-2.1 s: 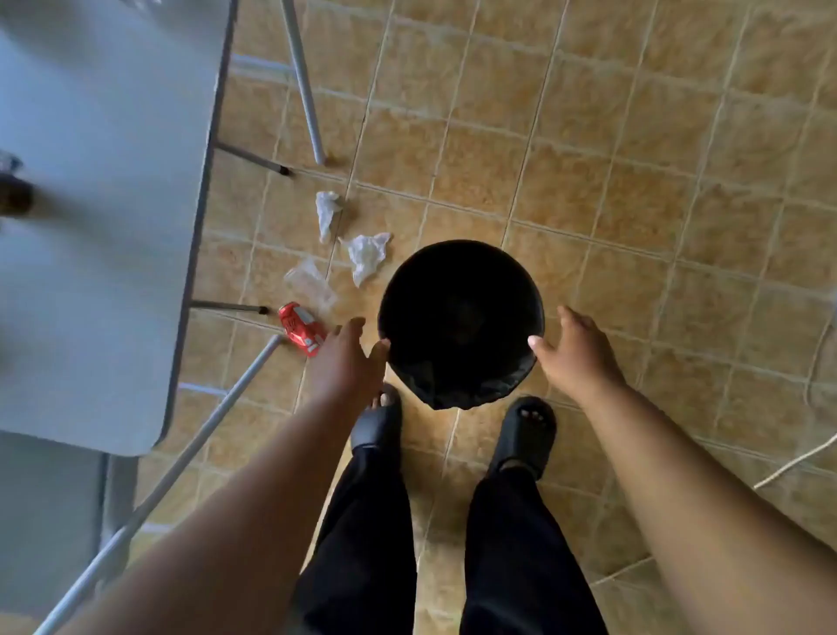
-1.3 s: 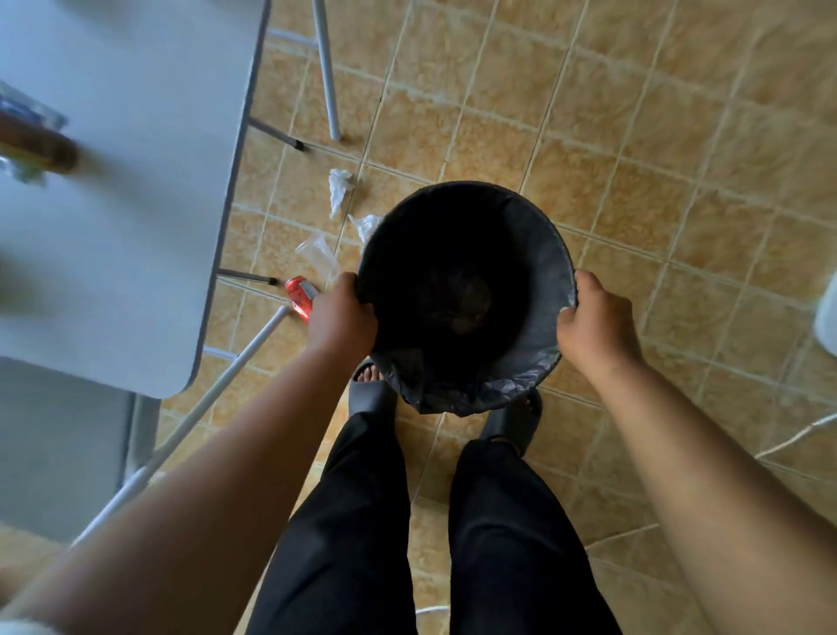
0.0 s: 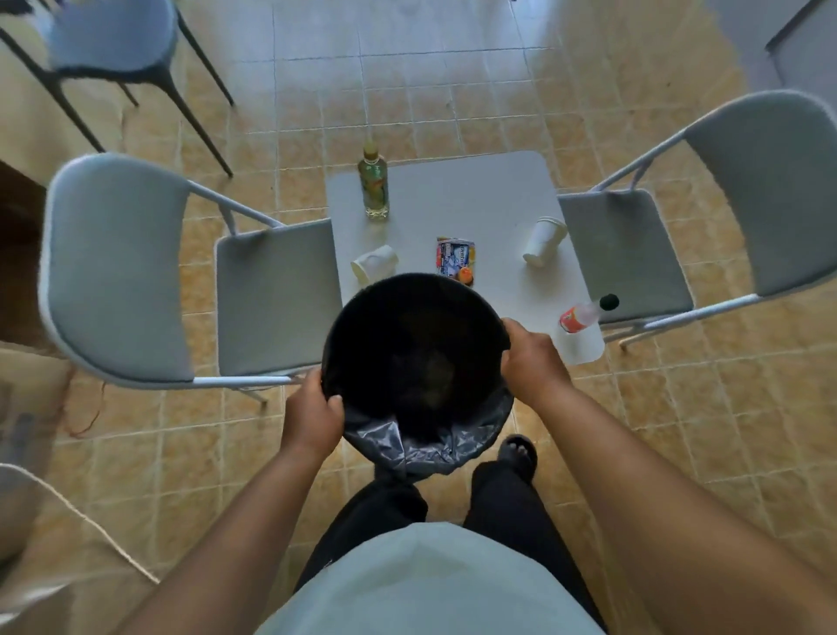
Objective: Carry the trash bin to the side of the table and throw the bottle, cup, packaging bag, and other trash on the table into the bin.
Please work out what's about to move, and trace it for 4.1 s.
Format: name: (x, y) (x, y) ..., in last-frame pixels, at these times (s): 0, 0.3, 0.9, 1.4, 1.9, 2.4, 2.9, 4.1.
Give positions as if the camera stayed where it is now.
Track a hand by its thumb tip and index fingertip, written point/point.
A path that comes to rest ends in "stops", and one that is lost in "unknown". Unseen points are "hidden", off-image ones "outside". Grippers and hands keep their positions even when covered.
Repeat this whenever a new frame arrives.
trash bin with black liner: (417, 373) (425, 364) (462, 352) stops
clear bottle with red label: (586, 314) (586, 314) (587, 315) (587, 316) (548, 234) (485, 356) (442, 354) (442, 354)
left hand: (333, 399)/(335, 380) (356, 417)/(349, 404) (428, 403)/(373, 395) (458, 388)/(397, 381) stops
right hand: (511, 349)/(496, 334) (499, 313)/(479, 297) (508, 283)/(492, 261) (602, 301)/(600, 287) (596, 216)/(592, 213) (483, 327)/(469, 312) (474, 258)/(458, 248) (453, 339)/(452, 343)

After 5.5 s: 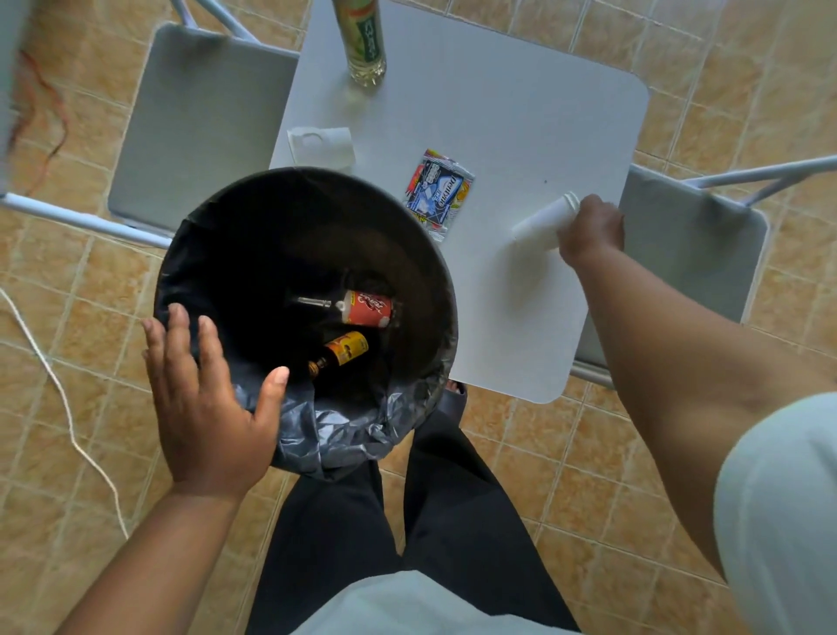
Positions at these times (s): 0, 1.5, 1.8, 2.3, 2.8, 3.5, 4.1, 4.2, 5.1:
white paper cup: (545, 223) (385, 320) stops
white paper cup with handle: (322, 148) (322, 148) (313, 156) (281, 77) (331, 318) stops
colorful packaging bags: (438, 194) (438, 194) (438, 194) (438, 194) (438, 194) (440, 180) (453, 173) (468, 150) (344, 308)
left hand: (273, 361)/(198, 319) (257, 327)/(185, 277) (258, 328)/(186, 278) (258, 328)/(185, 274) (256, 325)/(186, 272) (256, 324)/(182, 276) (252, 324)/(178, 275) (253, 324)/(181, 275) (246, 322)/(184, 272)
right hand: (575, 222)/(590, 212) (294, 145)/(260, 128) (304, 153)/(301, 142) (242, 57)/(260, 34) (315, 294)/(329, 255) (452, 199)/(454, 187) (473, 175)/(474, 161) (479, 149)/(485, 130) (309, 282)/(306, 237)

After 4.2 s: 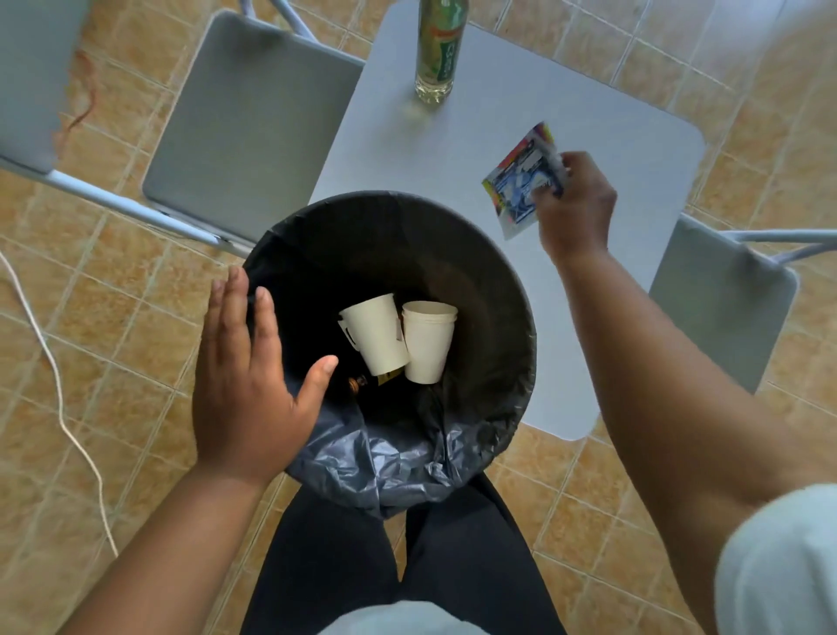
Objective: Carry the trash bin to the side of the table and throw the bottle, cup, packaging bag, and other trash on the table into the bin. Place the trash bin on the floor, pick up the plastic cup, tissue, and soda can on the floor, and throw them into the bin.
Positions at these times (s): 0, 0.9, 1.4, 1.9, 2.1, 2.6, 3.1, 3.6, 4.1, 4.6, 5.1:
trash bin with black liner: (387, 351) (403, 338) (408, 358) (412, 365) (410, 359) (406, 350) (407, 345) (402, 341) (378, 405) (286, 566) (328, 485)
colorful packaging bags: (524, 179) (382, 323) (376, 336) stops
green tea bottle with yellow cap: (439, 46) (439, 46) (439, 46) (430, 54) (428, 51) (464, 283) (414, 319) (415, 492) stops
left hand: (322, 345)/(254, 286) (318, 343)/(256, 283) (316, 344)/(256, 286) (317, 348)/(256, 292) (316, 348)/(255, 291) (310, 341)/(256, 284) (312, 344)/(255, 285) (249, 342)/(243, 271) (216, 393)/(239, 315) (177, 529)/(237, 487) (297, 436)/(340, 426)
right hand: (554, 186)/(561, 167) (387, 308)/(388, 261) (392, 45)/outside (443, 21)/outside (436, 14)/outside (464, 214)/(502, 154) (381, 272)/(398, 246) (524, 366)/(550, 318) (469, 542)/(510, 503) outside (323, 565)/(349, 560)

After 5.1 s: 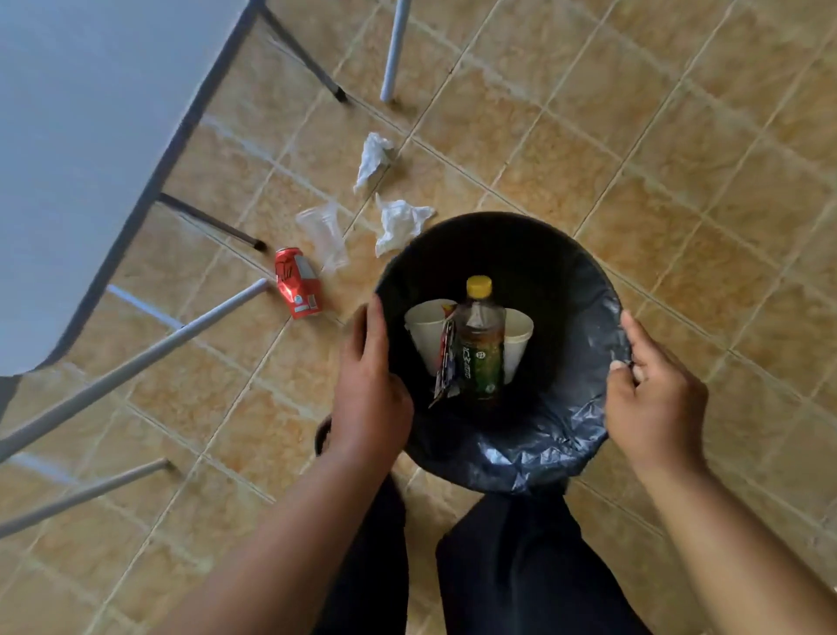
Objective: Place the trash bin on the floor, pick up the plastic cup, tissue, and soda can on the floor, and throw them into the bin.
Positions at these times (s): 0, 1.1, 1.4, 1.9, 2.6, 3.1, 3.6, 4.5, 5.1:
trash bin with black liner: (501, 351) (554, 186) (564, 170) stops
clear plastic cup: (323, 237) (323, 237) (323, 237) (323, 237) (332, 235) (351, 127) (538, 189) (505, 204) (505, 204)
crumpled white tissue: (400, 223) (400, 223) (400, 223) (400, 223) (388, 233) (398, 153) (578, 200) (564, 231) (564, 231)
left hand: (374, 379)/(367, 293) (494, 186)/(481, 118) (487, 168)/(461, 107) (328, 214)/(293, 197) (338, 234)/(302, 201) (365, 140)/(328, 114) (550, 193)/(519, 144) (301, 244)/(267, 238) (312, 282)/(287, 277)
right hand: (629, 364)/(631, 317) (632, 209)/(682, 165) (633, 196)/(688, 150) (355, 207)/(359, 181) (403, 234)/(393, 223) (422, 161)/(407, 152) (574, 223)/(584, 199) (350, 209)/(354, 186) (379, 197)/(371, 187)

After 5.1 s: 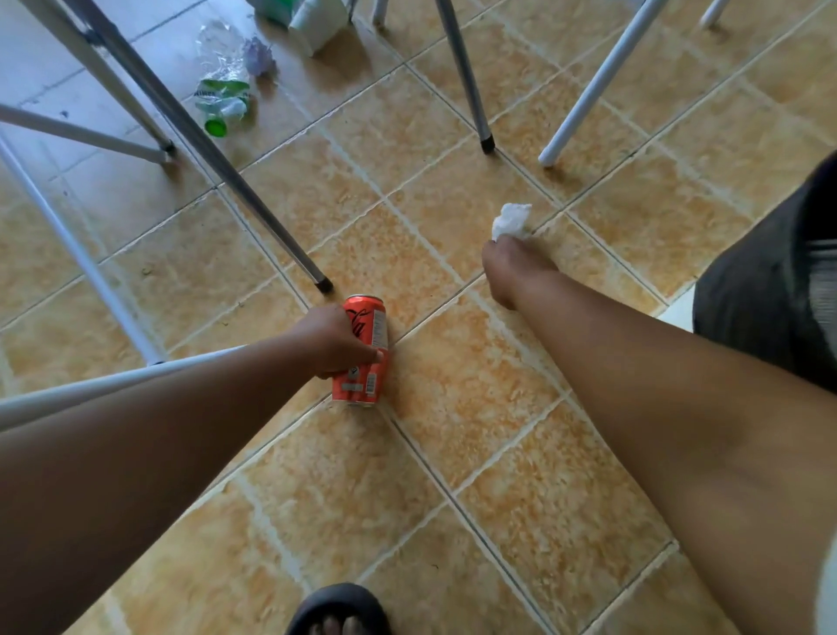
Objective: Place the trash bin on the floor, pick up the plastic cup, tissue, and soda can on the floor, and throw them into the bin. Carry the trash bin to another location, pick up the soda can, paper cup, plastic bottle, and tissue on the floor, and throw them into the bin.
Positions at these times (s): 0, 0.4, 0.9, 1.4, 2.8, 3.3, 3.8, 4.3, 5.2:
trash bin with black liner: (778, 288) (778, 288) (778, 288) (778, 288) (826, 409) hidden hidden hidden hidden
crumpled white tissue: (510, 223) (499, 285) outside outside outside stops
red Coca-Cola can: (361, 348) (400, 326) (729, 201) outside hidden hidden hidden hidden hidden
left hand: (382, 356)/(348, 337) (421, 330)/(382, 308) (733, 212)/(604, 122) outside outside unknown
right hand: (512, 270)/(500, 255) (523, 282)/(512, 279) outside outside outside unknown

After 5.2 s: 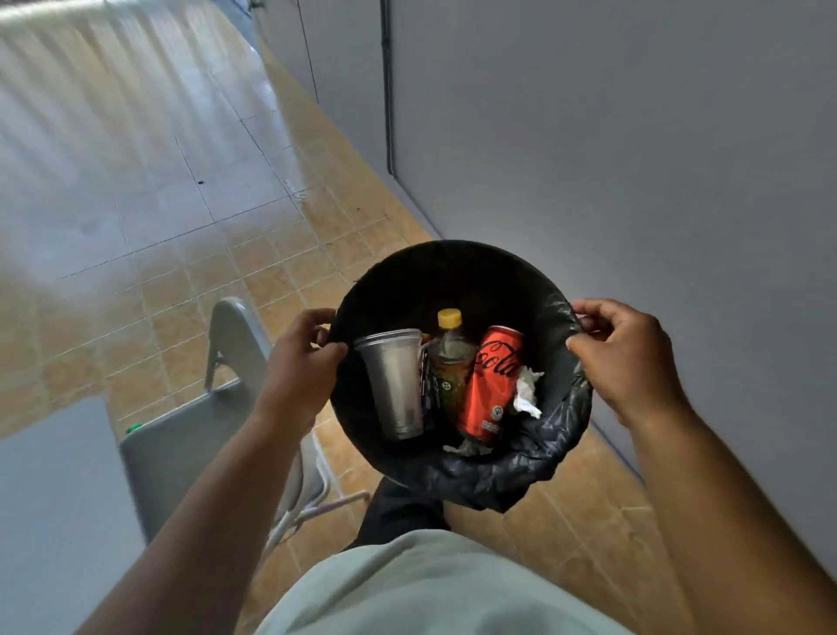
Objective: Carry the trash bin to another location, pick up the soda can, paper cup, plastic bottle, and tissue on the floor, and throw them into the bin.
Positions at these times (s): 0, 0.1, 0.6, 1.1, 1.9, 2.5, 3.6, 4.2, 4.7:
trash bin with black liner: (460, 374) (448, 320) (372, 157) (252, 121) (4, 182) (7, 304) (28, 407) (13, 409) (13, 409)
left hand: (342, 345)/(345, 317) (339, 292)/(341, 265) (285, 143)/(280, 125) (175, 117)/(161, 103) outside outside (25, 414)/outside (77, 465)/(87, 480) (152, 453)/(162, 474)
right hand: (571, 338)/(568, 307) (545, 278)/(541, 251) (429, 98)/(420, 80) (271, 39)/(251, 29) outside outside outside (41, 417)/(29, 428) (136, 432)/(129, 440)

